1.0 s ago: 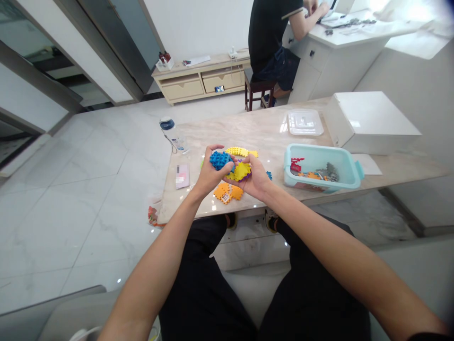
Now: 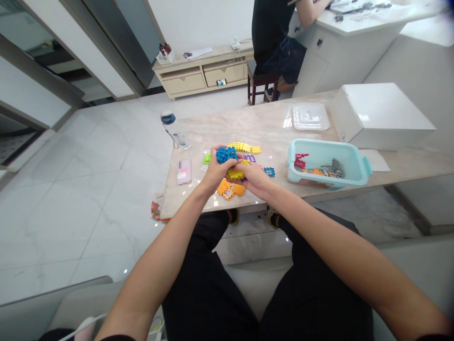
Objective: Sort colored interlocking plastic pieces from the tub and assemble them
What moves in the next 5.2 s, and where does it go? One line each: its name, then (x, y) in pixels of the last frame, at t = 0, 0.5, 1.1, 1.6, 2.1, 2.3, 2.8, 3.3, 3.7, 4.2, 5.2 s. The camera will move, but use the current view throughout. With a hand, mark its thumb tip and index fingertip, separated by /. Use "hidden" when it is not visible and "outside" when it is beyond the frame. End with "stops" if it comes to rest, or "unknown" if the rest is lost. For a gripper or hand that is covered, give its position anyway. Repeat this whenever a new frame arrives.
stack of blue interlocking pieces: (226, 154) (229, 151) (214, 159) (216, 174) stops
stack of yellow interlocking pieces: (236, 173) (237, 169) (244, 162) (261, 164) (257, 165) (255, 164) (241, 160) (238, 160) (242, 161) (250, 160) (239, 162)
purple interlocking pieces: hidden hidden hidden hidden (264, 172) (262, 170) (248, 165) (247, 165) (251, 168) (253, 163) (257, 153)
left hand: (238, 162)/(228, 150) (240, 155)/(233, 152) (223, 163)/(212, 156) (221, 175)/(210, 171) (227, 159)/(221, 156) (253, 169)/(248, 156) (240, 166)/(239, 163) (228, 154)/(226, 166) (242, 156)/(238, 162) (246, 154)/(250, 156) (238, 157)/(238, 155)
right hand: (230, 168)/(231, 161) (231, 164)/(230, 160) (239, 161)/(239, 154) (257, 161)/(258, 156) (254, 160)/(253, 156) (249, 159)/(249, 156) (240, 152)/(239, 153) (238, 151)/(237, 152) (245, 138)/(238, 154) (248, 142)/(245, 156) (244, 160)/(245, 154)

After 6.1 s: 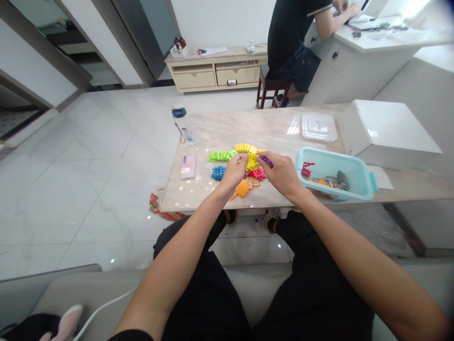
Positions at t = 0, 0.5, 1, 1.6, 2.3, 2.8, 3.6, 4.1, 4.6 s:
stack of yellow interlocking pieces: (251, 163) (252, 167) (250, 170) (221, 161) hidden hidden hidden hidden hidden
purple interlocking pieces: (266, 161) (266, 159) (257, 164) (290, 145) (316, 148) (283, 155) (243, 159) hidden hidden
left hand: (249, 152)/(250, 160) (248, 158)/(253, 162) (252, 154)/(253, 164) (224, 155)/(221, 161) (261, 141)/(257, 140) (246, 146)/(248, 149) (215, 201)/(218, 199) (234, 205)/(231, 202) (304, 186)/(299, 183)
right hand: (258, 160)/(254, 157) (258, 159)/(250, 154) (249, 167)/(243, 157) (288, 144)/(280, 135) (314, 150)/(307, 140) (274, 152)/(275, 156) (250, 160)/(248, 158) (274, 158)/(268, 157) (326, 182)/(334, 176)

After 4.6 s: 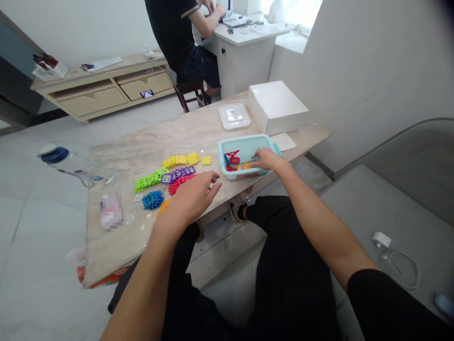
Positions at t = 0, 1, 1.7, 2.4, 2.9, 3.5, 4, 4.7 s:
bunch of orange interlocking pieces: (246, 166) (246, 166) (235, 157) (242, 151) (234, 157) (235, 155) (235, 157) (233, 159)
left hand: (220, 185)/(219, 183) (233, 230)/(231, 219) (235, 227)/(232, 216) (235, 231)/(233, 218) (227, 234)/(225, 222) (220, 235)/(219, 219) stops
right hand: (252, 166)/(256, 158) (240, 172)/(234, 156) (239, 157)/(241, 158) (244, 150)/(246, 152) (235, 163)/(242, 159) (240, 159)/(241, 153) (242, 155)/(241, 155) (233, 163)/(236, 160)

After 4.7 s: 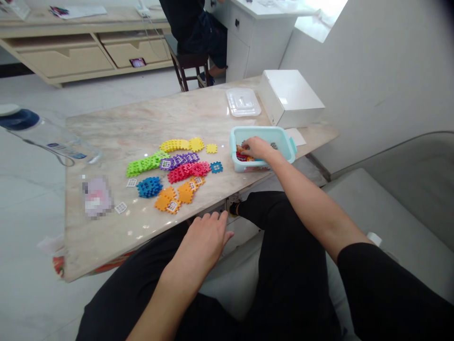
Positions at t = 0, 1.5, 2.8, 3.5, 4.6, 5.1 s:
bunch of orange interlocking pieces: (243, 150) (244, 145) (155, 170) (165, 184) (175, 185) (174, 187)
left hand: (229, 233)/(227, 216) (231, 232)/(227, 218) (159, 172)/(177, 166) (139, 175)/(158, 170) (175, 180)/(185, 174) (179, 185)/(188, 194)
right hand: (241, 154)/(244, 151) (241, 149)/(247, 147) (167, 179)/(153, 173) (158, 189)/(152, 184) (172, 190)/(150, 183) (170, 193)/(150, 186)

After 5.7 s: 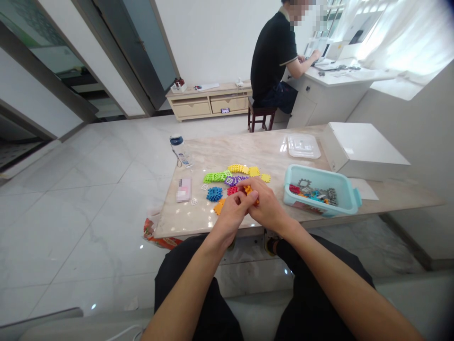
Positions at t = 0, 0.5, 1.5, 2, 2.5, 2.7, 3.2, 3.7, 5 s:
bunch of orange interlocking pieces: (250, 192) (246, 193) (248, 195) (247, 199) (242, 198) (236, 194) (218, 213) (226, 208) (225, 202)
left hand: (258, 191)/(252, 205) (254, 194)/(255, 192) (253, 195)/(255, 198) (258, 203)/(258, 199) (253, 200)/(250, 198) (240, 195)/(238, 196) (225, 214)/(215, 209) (237, 204)/(225, 203) (275, 264)/(276, 242)
right hand: (244, 196)/(237, 190) (243, 212)/(240, 189) (244, 210)/(242, 192) (246, 210)/(235, 192) (246, 202)/(242, 191) (239, 205)/(235, 188) (275, 190)/(273, 183) (287, 190)/(282, 186) (311, 186)/(316, 185)

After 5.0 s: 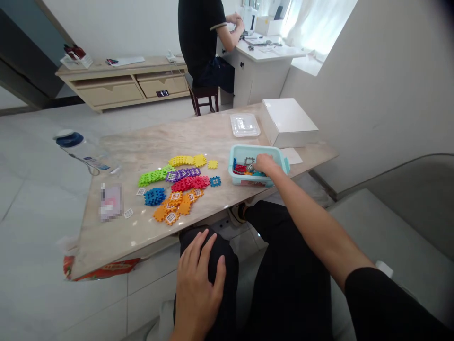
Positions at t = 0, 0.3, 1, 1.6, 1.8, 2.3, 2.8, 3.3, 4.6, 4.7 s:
bunch of gray interlocking pieces: (267, 171) (267, 171) (256, 167) (256, 161) (257, 161) (259, 158) (259, 158) (258, 161) stops
left hand: (219, 257)/(217, 235) (217, 256)/(217, 232) (174, 267)/(172, 244) (137, 282)/(137, 257) (143, 280)/(143, 255) (139, 281)/(139, 257) (142, 277)/(142, 255) stops
right hand: (253, 166)/(257, 164) (264, 160)/(259, 156) (257, 170)/(262, 166) (253, 168)/(257, 163) (253, 166)/(258, 165) (255, 158)/(260, 158) (256, 157)/(258, 160) (255, 162)/(257, 160) stops

